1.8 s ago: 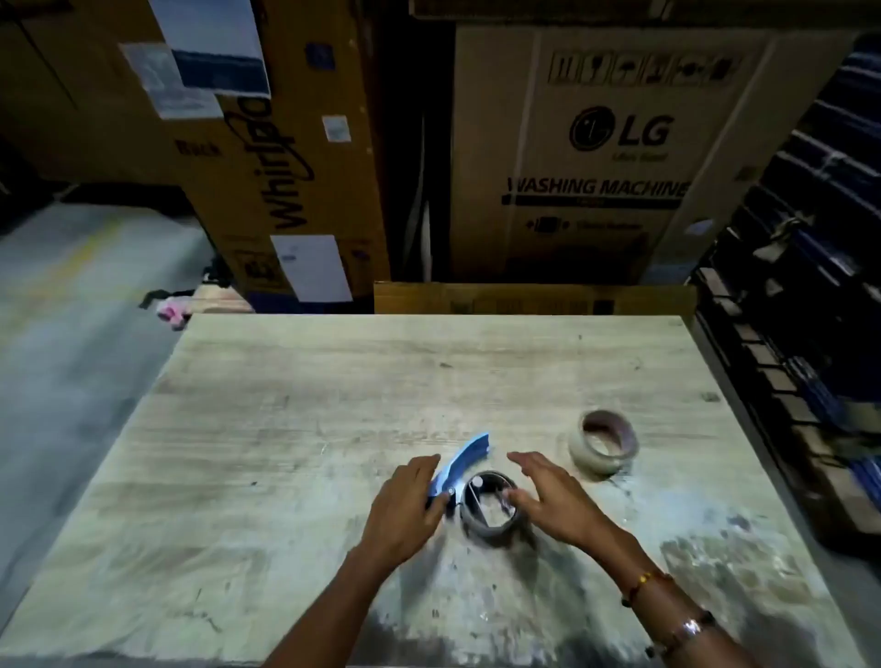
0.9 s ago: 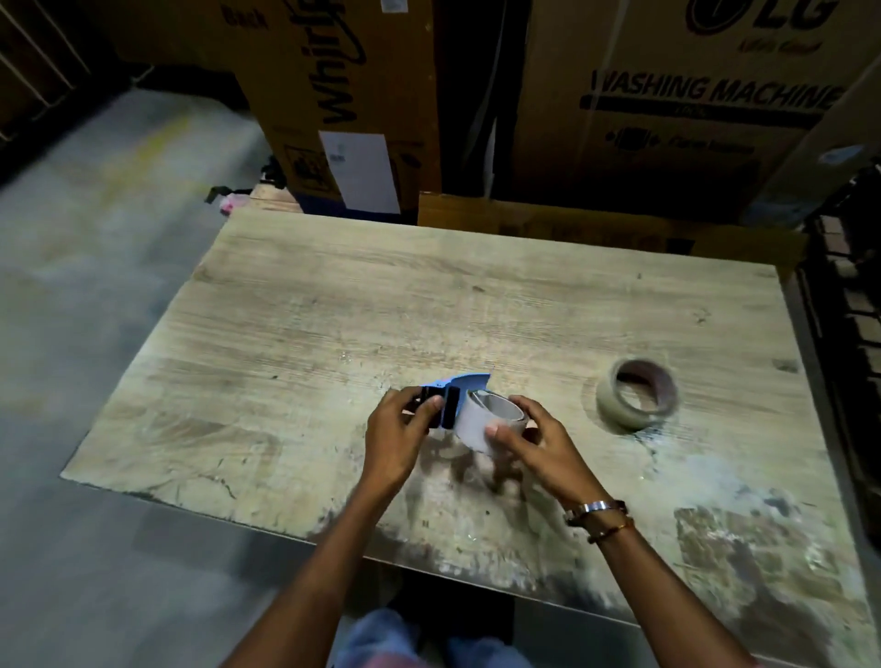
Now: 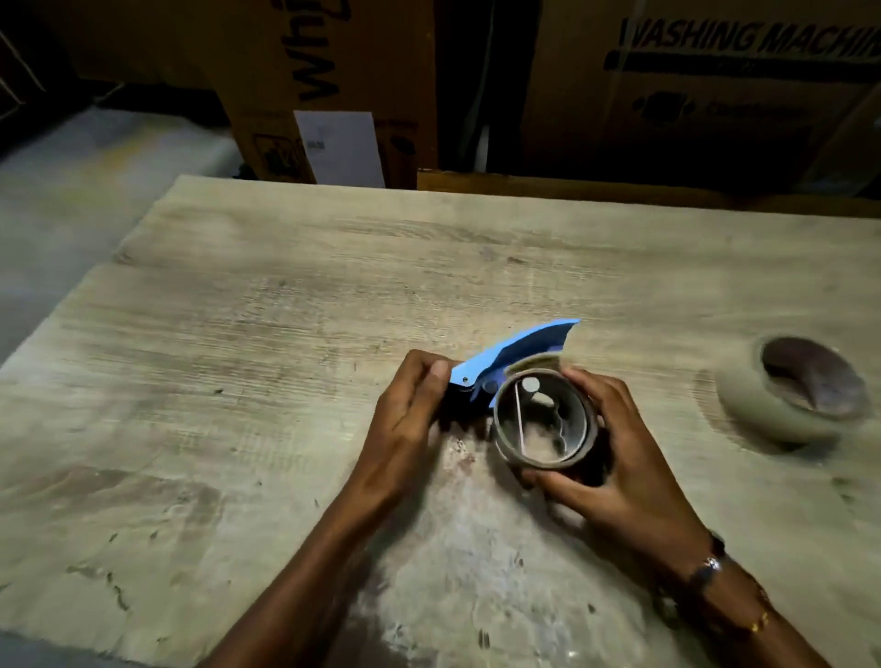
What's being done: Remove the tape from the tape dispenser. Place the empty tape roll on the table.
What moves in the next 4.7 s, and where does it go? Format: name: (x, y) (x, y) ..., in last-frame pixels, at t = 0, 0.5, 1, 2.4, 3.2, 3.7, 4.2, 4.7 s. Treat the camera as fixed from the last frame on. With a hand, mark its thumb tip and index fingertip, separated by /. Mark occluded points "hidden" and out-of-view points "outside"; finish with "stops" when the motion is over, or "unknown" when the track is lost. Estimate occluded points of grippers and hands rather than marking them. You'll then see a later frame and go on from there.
blue tape dispenser: (496, 381) (512, 413) (490, 464) (489, 505) (484, 480) (465, 441) (457, 435) (457, 435)
empty white tape roll: (545, 417) (558, 462) (556, 510) (575, 569) (583, 566) (619, 575) (595, 623) outside
left hand: (449, 367)/(457, 387) (486, 431)/(488, 371) (480, 509)/(484, 452) (459, 483)/(486, 503) (481, 480)/(464, 485) (444, 439)/(424, 400) (532, 642)/(546, 542) outside/(534, 577)
right hand: (524, 478)/(550, 371) (541, 504)/(569, 416) (537, 560)/(566, 449) (527, 620)/(598, 494) (564, 634)/(603, 492) (618, 623)/(629, 510) outside/(645, 543) outside/(609, 615)

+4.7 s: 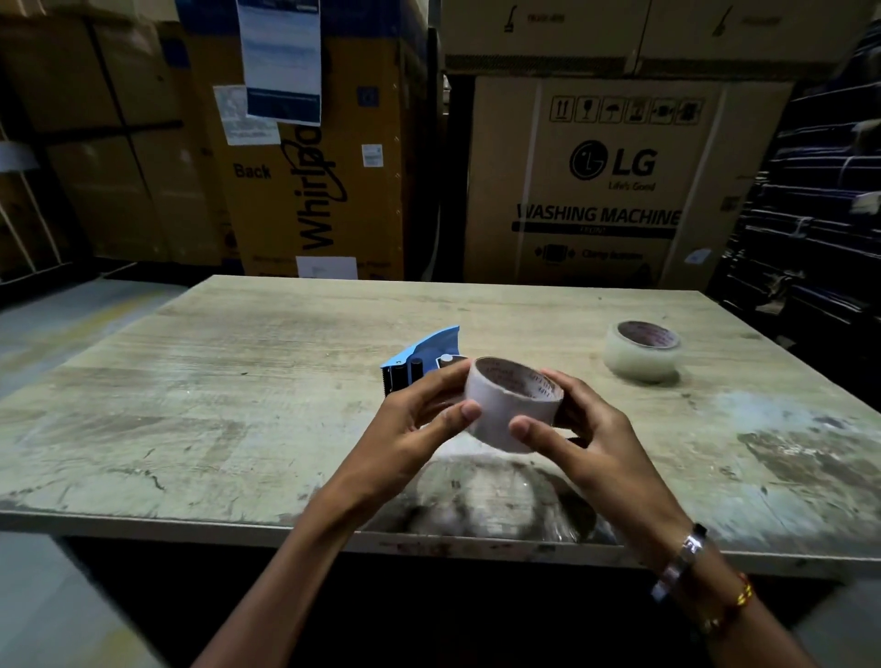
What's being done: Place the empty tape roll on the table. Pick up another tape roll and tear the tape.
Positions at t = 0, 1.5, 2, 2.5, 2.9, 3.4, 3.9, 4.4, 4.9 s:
empty white tape roll: (512, 404) (526, 403) (541, 416) (686, 421) (780, 432) (793, 445) stops
full clear tape roll: (643, 350) (643, 350) (643, 350) (643, 350) (643, 350) (643, 350) (643, 350) (641, 353) (610, 381)
left hand: (479, 409)/(479, 361) (491, 415)/(485, 384) (519, 450)/(513, 376) (656, 429)/(633, 402) (751, 435)/(724, 412) (715, 422)/(700, 409) (651, 368)/(596, 324) (666, 368)/(614, 327) (617, 391)/(580, 336)
right hand: (510, 426)/(523, 377) (526, 443)/(554, 368) (547, 456)/(572, 371) (675, 445)/(710, 396) (773, 448)/(823, 405) (788, 443)/(852, 407) (772, 412)/(785, 386) (771, 422)/(776, 397) (672, 402)/(687, 350)

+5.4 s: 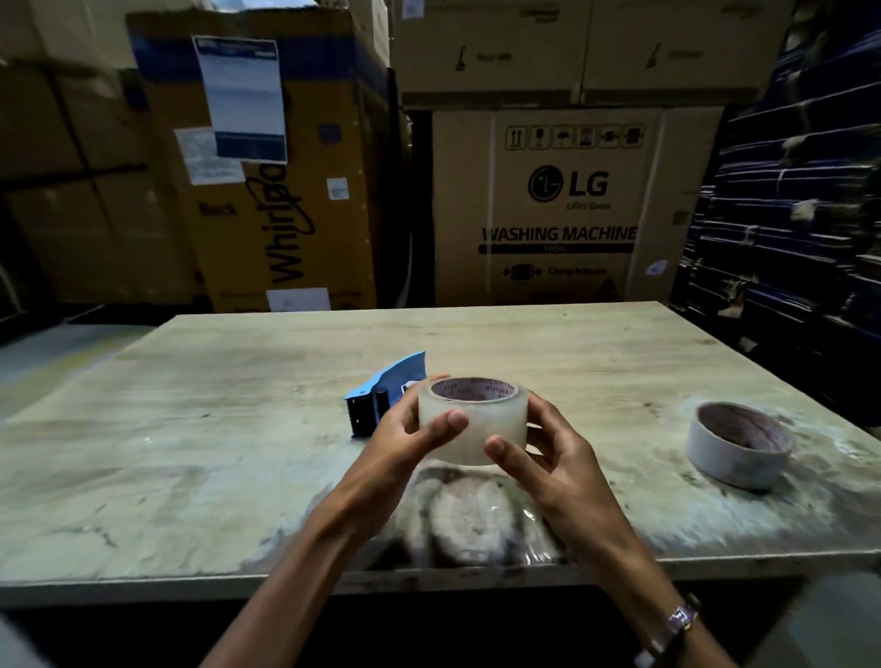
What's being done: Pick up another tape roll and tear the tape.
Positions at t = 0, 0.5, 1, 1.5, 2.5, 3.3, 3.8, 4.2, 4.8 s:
full clear tape roll: (472, 420) (451, 427) (459, 426) (482, 433) (523, 419) (469, 446) (480, 469) (473, 457) (462, 445)
left hand: (478, 421)/(468, 383) (454, 421)/(446, 397) (457, 421)/(434, 383) (453, 414)/(447, 375) (495, 432)/(483, 413) (478, 467)/(447, 398) (490, 481)/(465, 409) (487, 464)/(456, 400) (486, 465)/(445, 390)
right hand: (489, 445)/(501, 390) (472, 442)/(479, 398) (490, 440)/(506, 412) (488, 456)/(507, 390) (512, 449)/(563, 389) (498, 482)/(524, 435) (509, 489)/(495, 417) (507, 477)/(504, 422) (499, 486)/(508, 434)

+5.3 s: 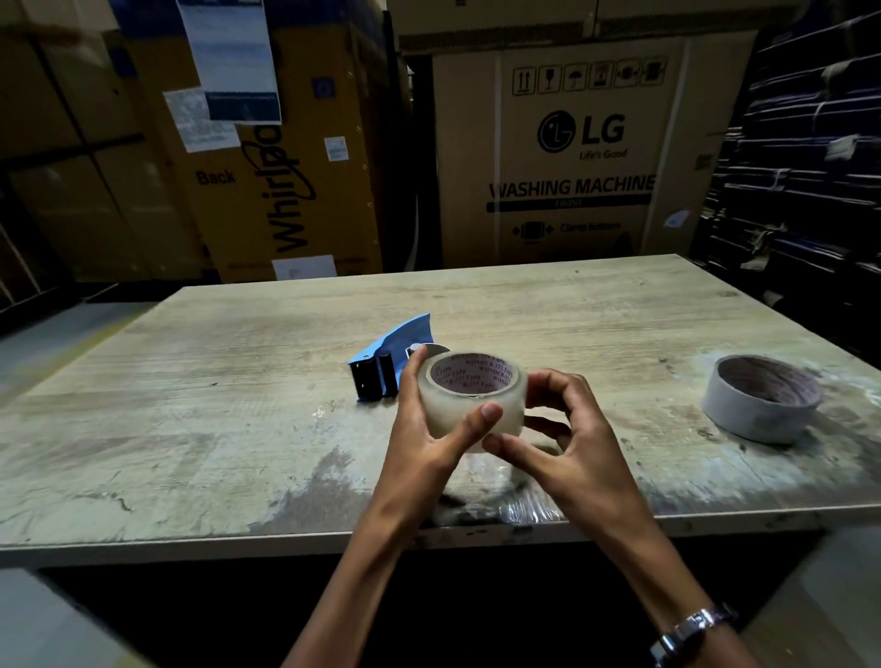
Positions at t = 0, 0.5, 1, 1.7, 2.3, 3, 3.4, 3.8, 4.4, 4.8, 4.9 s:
full clear tape roll: (472, 398) (481, 407) (476, 409) (514, 425) (527, 428) (548, 411) (500, 406) stops
left hand: (502, 415)/(440, 342) (491, 422)/(457, 366) (494, 427)/(453, 359) (453, 415)/(464, 384) (465, 417)/(474, 411) (491, 433)/(500, 387) (511, 426)/(485, 409) (498, 416)/(497, 405) (502, 425)/(507, 408) stops
right hand: (488, 444)/(518, 383) (515, 424)/(535, 396) (519, 414)/(520, 383) (560, 417)/(525, 392) (559, 379)/(522, 384) (593, 353)/(517, 386) (566, 387)/(561, 384) (517, 416)/(518, 391) (522, 410)/(522, 399) (522, 411)/(523, 405) (522, 410)/(521, 390)

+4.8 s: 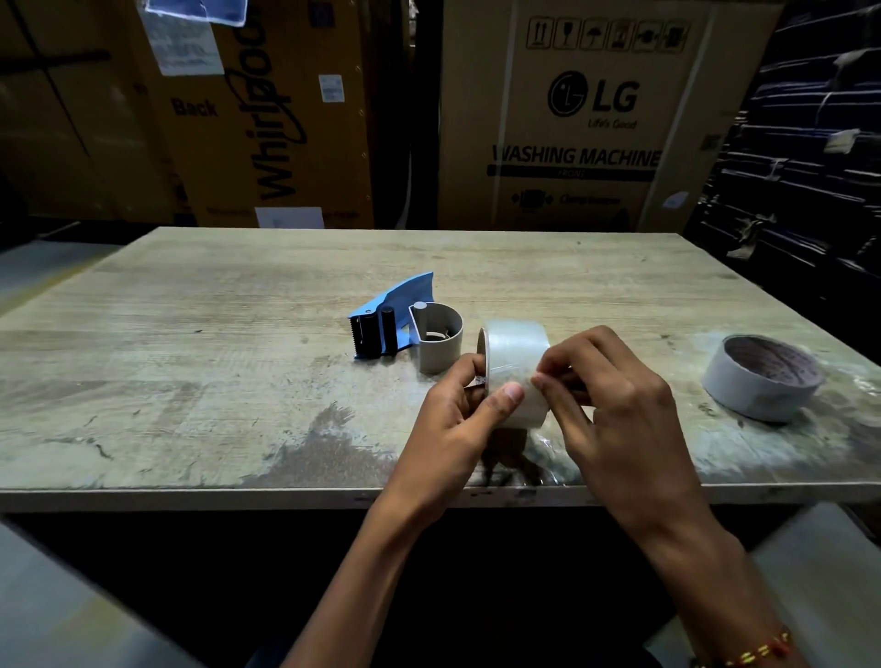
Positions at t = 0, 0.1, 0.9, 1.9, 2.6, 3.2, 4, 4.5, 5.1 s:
full clear tape roll: (515, 373) (515, 374) (516, 375) (539, 375) (533, 374) (533, 375) (542, 384) (541, 391) (528, 390)
left hand: (515, 389)/(519, 373) (515, 388)/(519, 372) (517, 389)/(521, 373) (530, 388)/(539, 359) (528, 389)/(540, 361) (532, 386)/(540, 360) (513, 390)/(537, 358) (507, 370)/(478, 419) (477, 398)/(475, 413)
right hand: (538, 375)/(540, 369) (539, 374)/(538, 353) (535, 371)/(539, 368) (552, 374)/(556, 379) (527, 382)/(534, 374) (537, 373)/(543, 373) (568, 346)/(549, 328) (539, 382)/(546, 349) (513, 388)/(531, 348)

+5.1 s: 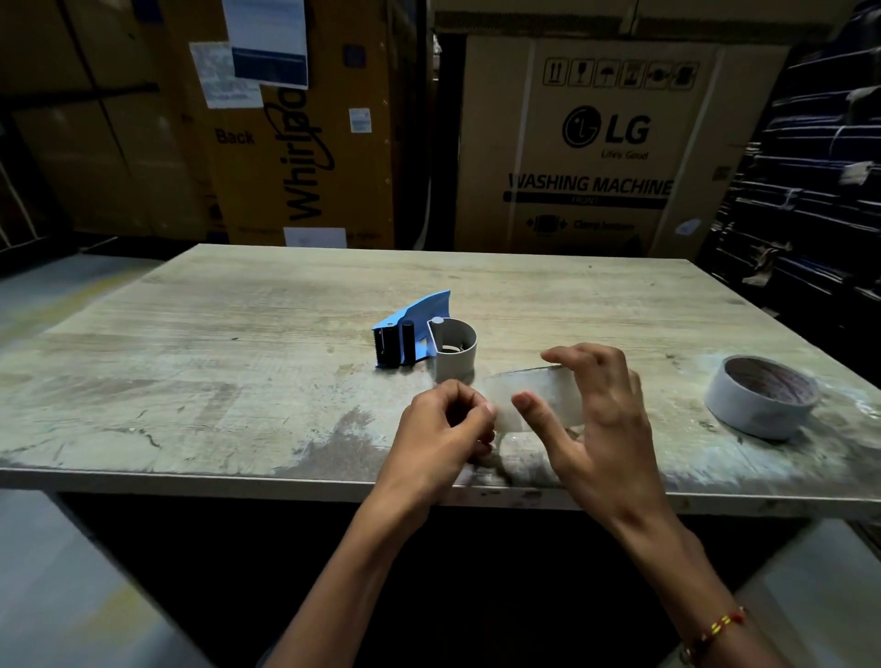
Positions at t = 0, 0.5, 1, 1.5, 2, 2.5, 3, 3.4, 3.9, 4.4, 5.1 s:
full clear tape roll: (535, 399) (543, 404) (549, 397) (550, 401) (542, 405) (546, 404) (543, 404) (545, 403) (546, 402) (555, 398) (563, 393)
left hand: (488, 406)/(486, 420) (490, 410)/(489, 417) (480, 394)/(477, 402) (508, 381)/(497, 383) (490, 387)/(491, 399) (503, 397)/(495, 388) (489, 389)/(495, 404) (508, 385)/(505, 391) (491, 386)/(496, 398) (479, 395)/(484, 398) (485, 399)/(483, 402)
right hand: (521, 395)/(539, 361) (535, 381)/(553, 382) (548, 372)/(560, 370) (545, 381)/(557, 377) (537, 389)/(553, 387) (543, 388)/(557, 387) (539, 388)/(556, 389) (539, 388)/(555, 391) (546, 382)/(558, 405) (565, 373)/(569, 404) (592, 358)/(596, 396)

